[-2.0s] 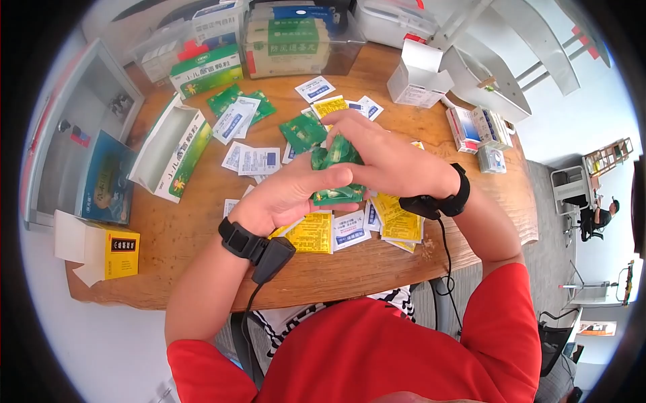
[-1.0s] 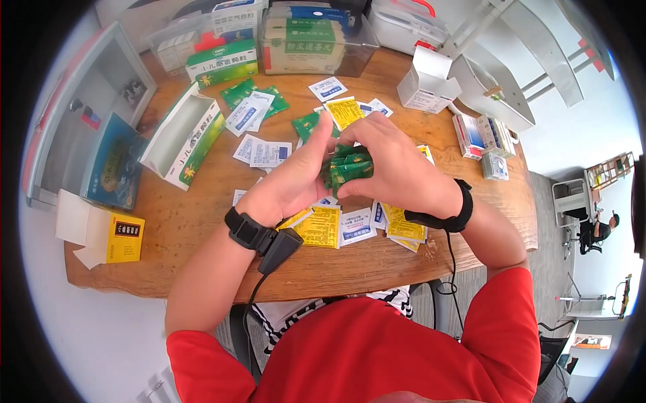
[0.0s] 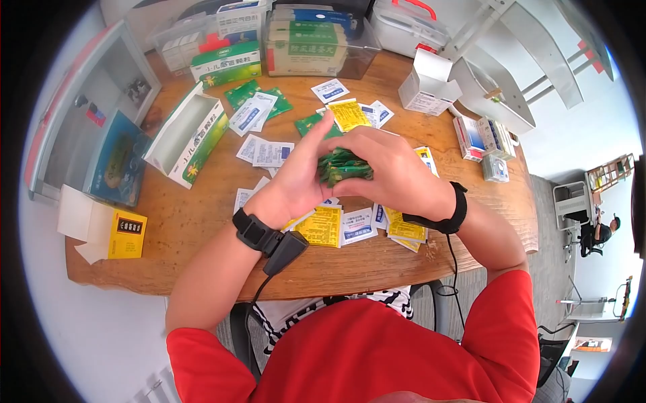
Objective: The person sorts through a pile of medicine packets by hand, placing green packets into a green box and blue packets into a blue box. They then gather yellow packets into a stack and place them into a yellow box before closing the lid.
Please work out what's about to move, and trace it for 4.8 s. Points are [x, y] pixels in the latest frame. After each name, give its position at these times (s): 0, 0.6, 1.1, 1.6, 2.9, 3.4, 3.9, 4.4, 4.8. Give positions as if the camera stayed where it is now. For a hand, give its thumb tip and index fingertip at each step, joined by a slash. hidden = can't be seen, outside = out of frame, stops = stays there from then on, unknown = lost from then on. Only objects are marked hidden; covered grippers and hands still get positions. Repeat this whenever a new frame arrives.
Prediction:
left hand: [324, 112]/[366, 138] [331, 120]/[366, 147] [329, 114]/[372, 143] [326, 113]/[365, 145] [337, 117]/[367, 154] [336, 115]/[368, 153] [336, 118]/[366, 154] [336, 116]/[367, 153] [328, 110]/[363, 145]

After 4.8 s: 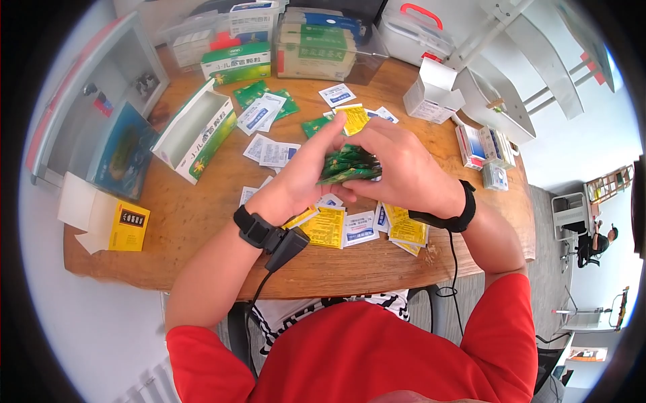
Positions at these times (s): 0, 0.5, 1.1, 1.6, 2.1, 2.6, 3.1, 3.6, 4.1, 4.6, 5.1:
green and white medicine box: [196, 132] [196, 132] [196, 132] [211, 143] [218, 133] [217, 120] [220, 125] [201, 120] [196, 121] [202, 113] [202, 113]
thick stack of green packets: [349, 164] [315, 95] [208, 102] [188, 110] [221, 117] [219, 121] [212, 129] [188, 130] [178, 125] stops
green packets, first small bunch: [314, 126] [314, 126] [314, 126] [314, 126] [314, 126] [314, 126] [314, 126] [314, 126] [314, 126] [330, 140] [444, 88]
green packets, second small bunch: [252, 95] [252, 95] [252, 95] [252, 95] [252, 95] [252, 95] [252, 95] [252, 95] [252, 95] [291, 102] [285, 103]
white and blue packets: [260, 114] [260, 114] [260, 114] [260, 114] [260, 114] [260, 114] [260, 114] [260, 114] [285, 126] [288, 144] [288, 144]
left hand: [337, 113]/[370, 149] [192, 74]/[211, 85] [187, 165]/[173, 147] [195, 151]/[180, 129] [211, 150]/[198, 119] [210, 148]/[195, 124] [209, 152]/[202, 120] [178, 155]/[178, 125] [165, 144]/[157, 111] [277, 108]/[276, 87] [309, 104]/[270, 88]
right hand: [352, 185]/[345, 149] [306, 121]/[316, 76] [201, 131]/[202, 100] [185, 131]/[184, 104] [235, 126]/[211, 100] [237, 118]/[223, 107] [235, 126]/[205, 127] [311, 80]/[310, 79] [288, 128]/[294, 109] [336, 147]/[306, 122] [425, 86]/[416, 85]

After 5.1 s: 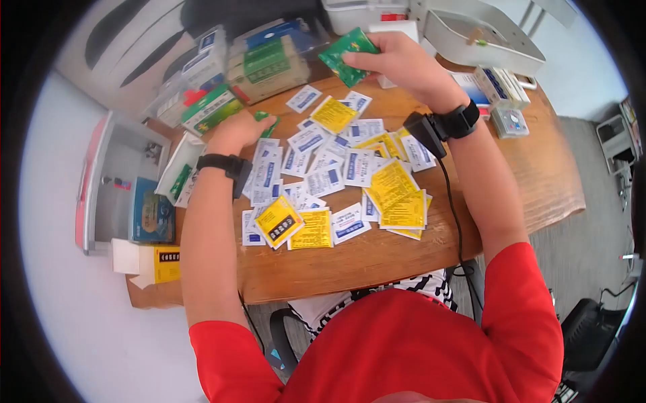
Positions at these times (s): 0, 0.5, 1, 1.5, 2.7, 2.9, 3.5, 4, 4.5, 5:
green and white medicine box: [182, 171] [182, 171] [182, 171] [182, 171] [182, 171] [182, 171] [193, 173] [203, 149] [301, 153] [298, 149]
thick stack of green packets: [181, 182] [181, 182] [181, 182] [181, 182] [181, 182] [180, 182] [179, 182] [221, 174] [285, 165] [290, 166]
green packets, first small bunch: [349, 56] [360, 47] [350, 65] [332, 84] [299, 106] [311, 80] [338, 56] [343, 62] [316, 82] [303, 137]
green packets, second small bunch: [265, 124] [265, 125] [266, 120] [287, 90] [290, 110] [301, 83] [317, 52] [321, 59] [301, 98] hidden
left hand: [277, 120]/[245, 117] [280, 101]/[260, 100] [268, 133]/[258, 116] [299, 104]/[295, 83] [266, 129]/[264, 114] [188, 165]/[179, 157] [165, 175]/[160, 170] [167, 150]/[175, 143] [265, 139]/[269, 138] [272, 151]/[274, 139]
right hand: [346, 61]/[347, 62] [358, 51]/[356, 57] [349, 68]/[347, 70] [337, 91]/[336, 86] [312, 101]/[309, 101] [329, 73]/[322, 76] [361, 41]/[345, 46] [366, 53]/[351, 54] [345, 88]/[320, 76] [329, 136]/[310, 123]

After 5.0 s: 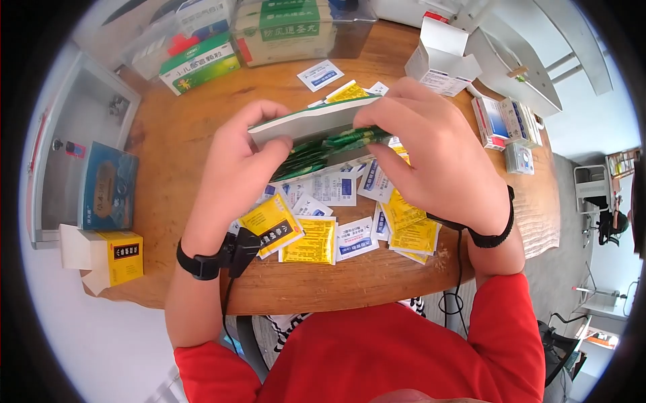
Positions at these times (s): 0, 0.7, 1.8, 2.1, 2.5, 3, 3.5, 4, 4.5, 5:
green and white medicine box: [318, 141] [317, 141] [325, 149] [338, 149] [340, 148] [340, 149] [336, 149] [338, 150] [345, 149] [351, 157]
thick stack of green packets: [301, 161] [312, 162] [327, 165] [332, 165] [332, 165] [331, 166] [333, 165] [330, 167] [335, 161] [344, 170]
green packets, first small bunch: [353, 138] [329, 146] [341, 138] [370, 132] [368, 146] [372, 144] [354, 147] hidden hidden hidden
left hand: [285, 139]/[290, 122] [281, 147]/[295, 122] [290, 164]/[314, 110] [286, 168]/[316, 111] [288, 168]/[316, 109] [290, 166]/[316, 110] [290, 167]/[317, 112] [291, 170]/[321, 109] [280, 161]/[314, 113] [305, 179]/[321, 139]
right hand: [382, 144]/[367, 122] [384, 158]/[364, 143] [370, 139]/[371, 133] [424, 119]/[426, 114] [409, 128]/[408, 123] [413, 129]/[405, 124] [402, 148]/[398, 148] [392, 165]/[375, 161] [425, 127]/[412, 125] [419, 140]/[419, 130]

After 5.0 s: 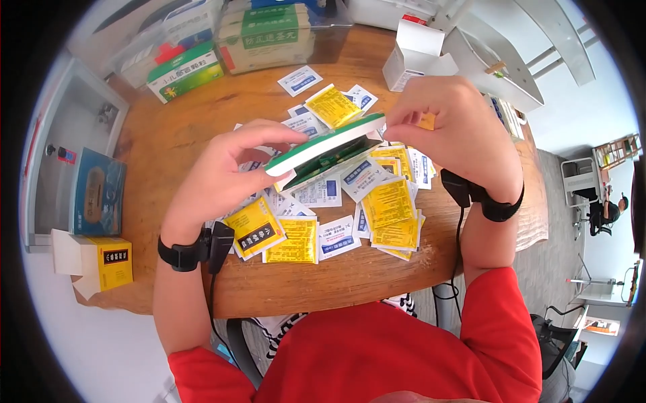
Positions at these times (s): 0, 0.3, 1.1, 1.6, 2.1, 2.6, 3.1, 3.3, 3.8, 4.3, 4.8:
left hand: [283, 178]/[298, 139] [286, 200]/[302, 151] [287, 185]/[299, 147] [284, 179]/[297, 149] [283, 170]/[297, 157] [298, 200]/[311, 161] [297, 201]/[311, 162] [299, 202]/[313, 163] [298, 200]/[312, 162] stops
right hand: [392, 135]/[392, 126] [381, 137]/[390, 127] [376, 126]/[376, 118] [376, 126]/[374, 121] [376, 127]/[375, 125] [383, 130]/[376, 125] [388, 143]/[379, 134] [388, 148]/[378, 136] [387, 139]/[376, 128] [387, 126]/[380, 123] [390, 123]/[378, 119]

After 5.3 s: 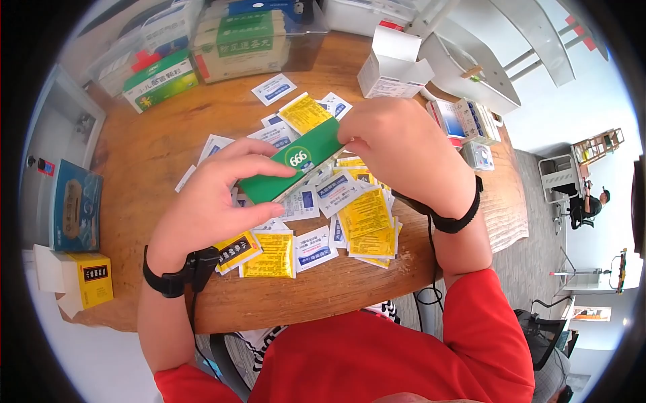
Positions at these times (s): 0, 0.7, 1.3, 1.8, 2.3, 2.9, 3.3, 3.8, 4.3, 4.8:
green and white medicine box: [295, 163] [270, 134] [148, 96] [174, 80] [172, 79] [167, 81] [165, 81] [165, 84] stops
left hand: [274, 216]/[286, 175] [240, 179]/[226, 155] [126, 114]/[132, 82] [157, 92]/[163, 59] [159, 92]/[147, 57] [160, 96]/[136, 66] [159, 99]/[133, 70] [153, 105]/[131, 73] [121, 133]/[120, 148] [142, 125]/[136, 148]
right hand: [361, 141]/[353, 141] [376, 133]/[374, 114] [377, 147]/[376, 115] [384, 150]/[382, 120] [373, 157]/[373, 128] [368, 159]/[369, 132] [366, 159]/[366, 132] [366, 161]/[364, 132] [356, 151]/[357, 126] [427, 115]/[428, 133]

